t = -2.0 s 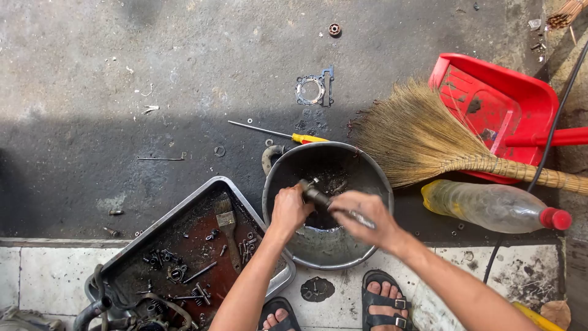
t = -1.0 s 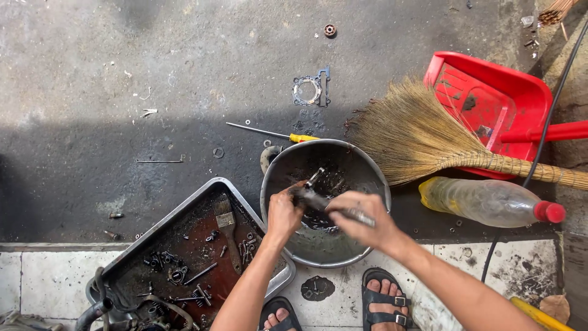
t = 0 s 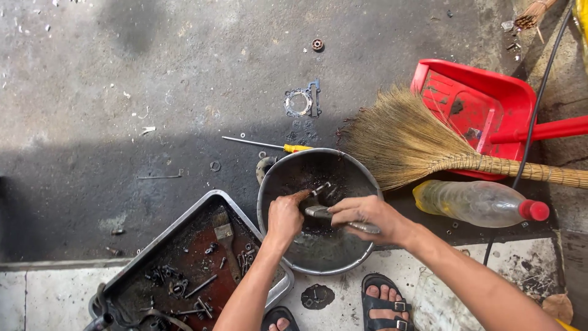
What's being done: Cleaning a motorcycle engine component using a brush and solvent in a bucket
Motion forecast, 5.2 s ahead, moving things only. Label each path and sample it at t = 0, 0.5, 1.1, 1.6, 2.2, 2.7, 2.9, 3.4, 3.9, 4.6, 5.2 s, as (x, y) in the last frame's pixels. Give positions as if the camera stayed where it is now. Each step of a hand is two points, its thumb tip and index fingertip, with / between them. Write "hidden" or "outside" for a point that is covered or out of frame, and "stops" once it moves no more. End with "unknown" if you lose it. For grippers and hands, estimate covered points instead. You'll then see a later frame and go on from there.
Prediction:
metal engine cover: (312, 196) (293, 194) (298, 194) (297, 195) (292, 191) (294, 183) (300, 191) (299, 184) (292, 187) (289, 190) (286, 198)
dark-handled cleaning paintbrush: (338, 218) (336, 212) (326, 212) (317, 225) (322, 211) (325, 212) (338, 210) (337, 223) (329, 229) (325, 230) (337, 221)
left hand: (296, 208)/(309, 194) (292, 206)/(289, 192) (296, 214)/(298, 186) (286, 216)/(289, 182) (292, 212)/(286, 179) (287, 194)/(288, 176) (282, 202)/(278, 187) (298, 213)/(282, 195) (297, 211)/(280, 197) (294, 215)/(279, 200) (294, 226)/(283, 204)
right hand: (346, 225)/(327, 222) (343, 222)/(335, 217) (318, 217)/(315, 212) (315, 230)/(310, 228) (325, 222)/(320, 217) (316, 218)/(314, 215) (331, 217)/(330, 213) (332, 231)/(330, 227) (330, 239)/(327, 235) (330, 240)/(325, 236) (330, 229)/(329, 223)

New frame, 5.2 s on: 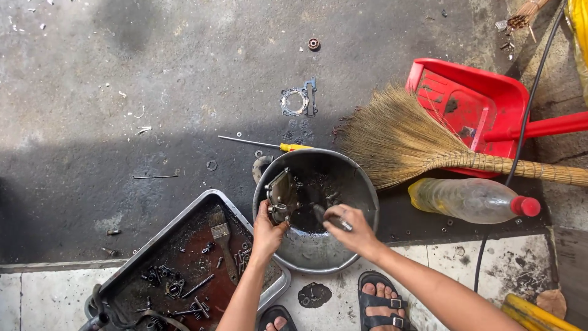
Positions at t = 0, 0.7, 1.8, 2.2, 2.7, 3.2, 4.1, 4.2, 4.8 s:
metal engine cover: (281, 196) (288, 202) (294, 201) (297, 202) (292, 204) (291, 192) (287, 191) (289, 193) (293, 197)
dark-handled cleaning paintbrush: (332, 218) (324, 201) (329, 202) (328, 196) (328, 224) (322, 225) (326, 191) (319, 196) (333, 196)
left hand: (289, 224)/(278, 202) (293, 227)/(280, 195) (301, 227)/(285, 195) (299, 229)/(291, 192) (298, 216)/(281, 210) (288, 208)/(281, 193) (291, 205)/(285, 183) (292, 208)/(285, 190) (291, 213)/(292, 196)
right hand: (325, 226)/(324, 220) (323, 209)/(322, 204) (318, 208)/(318, 203) (322, 206)/(319, 200) (329, 229)/(323, 227) (328, 236)/(318, 239) (321, 199)/(319, 194) (310, 202)/(312, 199) (328, 205)/(328, 198)

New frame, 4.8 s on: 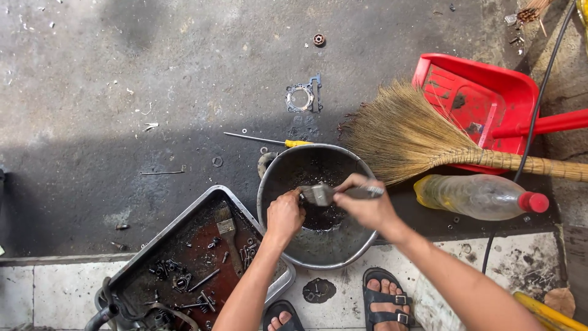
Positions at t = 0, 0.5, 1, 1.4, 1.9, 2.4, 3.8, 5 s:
dark-handled cleaning paintbrush: (342, 193) (341, 196) (332, 192) (335, 210) (322, 211) (330, 205) (342, 207) (341, 197)
left hand: (299, 210)/(300, 193) (296, 209)/(293, 189) (291, 205)/(283, 189) (295, 205)/(282, 178) (297, 210)/(287, 185) (302, 215)/(293, 188) (298, 210)/(291, 199) (301, 214)/(301, 196)
right hand: (337, 202)/(337, 195) (334, 203)/(336, 198) (331, 200)/(328, 195) (338, 219)/(334, 215) (319, 218)/(316, 215) (331, 212)/(327, 209) (340, 213)/(340, 210) (333, 203)/(334, 199)

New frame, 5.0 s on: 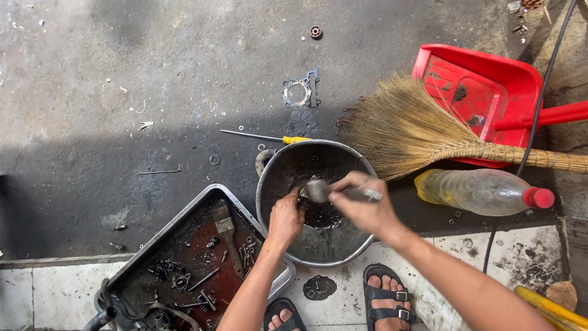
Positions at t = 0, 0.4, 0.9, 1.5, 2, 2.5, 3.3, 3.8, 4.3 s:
metal engine cover: (302, 193) (295, 197) (288, 196) (297, 193) (302, 192) (305, 189) (304, 185) (293, 192) (293, 191)
dark-handled cleaning paintbrush: (341, 192) (340, 189) (341, 191) (337, 213) (317, 211) (323, 205) (326, 196) (349, 184) (340, 204)
left hand: (301, 208)/(301, 190) (300, 204)/(299, 191) (296, 210)/(288, 197) (298, 205)/(294, 192) (291, 208)/(296, 195) (294, 203)/(302, 191) (297, 198)/(294, 188) (290, 208)/(285, 189) (291, 201)/(288, 178)
right hand: (332, 199)/(333, 194) (335, 194)/(337, 191) (333, 197)/(337, 194) (337, 222)/(333, 219) (319, 221)/(312, 217) (326, 212)/(317, 213) (319, 203)/(317, 200) (344, 192)/(341, 186) (341, 210)/(335, 206)

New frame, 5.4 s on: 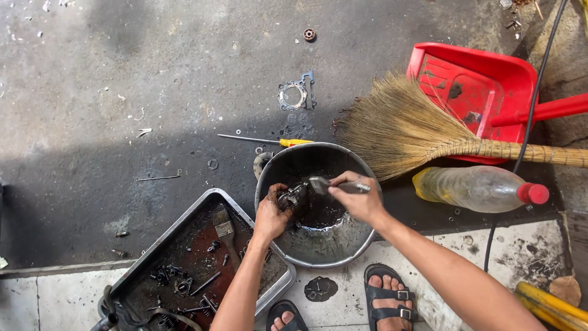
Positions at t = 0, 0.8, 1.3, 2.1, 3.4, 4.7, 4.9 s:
dark-handled cleaning paintbrush: (338, 187) (337, 181) (334, 190) (329, 195) (338, 216) stops
clear plastic solvent bottle with red cap: (475, 188) (475, 188) (475, 188) (475, 188) (475, 188) (411, 199) (419, 198)
left hand: (292, 212)/(286, 192) (279, 196)/(270, 187) (298, 212)/(292, 197) (296, 210)/(292, 193) (283, 207)/(273, 189) (292, 190)/(295, 189) (296, 178)/(302, 202)
right hand: (329, 192)/(332, 189) (328, 186)/(330, 183) (327, 198)/(327, 195) (323, 203)/(323, 200) (383, 237)/(385, 213) (413, 220)/(389, 171) (407, 218)/(382, 167)

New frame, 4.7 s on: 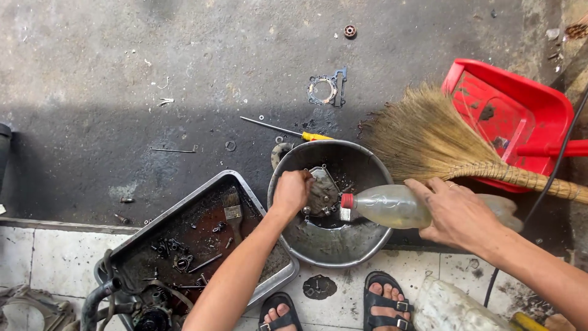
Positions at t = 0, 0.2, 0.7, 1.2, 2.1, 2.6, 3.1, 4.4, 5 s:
metal engine cover: (320, 191) (320, 192) (327, 194) (327, 194) (327, 194) (327, 194) (327, 194) (328, 198) (337, 191)
clear plastic solvent bottle with red cap: (430, 208) (440, 208) (446, 202) (457, 199) (467, 197) (459, 198) (460, 198) (468, 189) (472, 188)
left hand: (308, 183)/(310, 182) (313, 171)/(315, 196) (313, 169)/(335, 178) (320, 174)/(326, 178) (329, 184)/(324, 184) (318, 171)/(320, 183) (299, 150)/(327, 154) (316, 198)/(305, 185) (315, 192)/(322, 180)
right hand: (428, 230)/(411, 177) (424, 227)/(406, 172) (420, 219)/(397, 169) (425, 204)/(402, 165) (426, 196)/(409, 161) (417, 198)/(400, 164) (411, 198)/(396, 167) (426, 181)/(409, 161) (433, 179)/(416, 156)

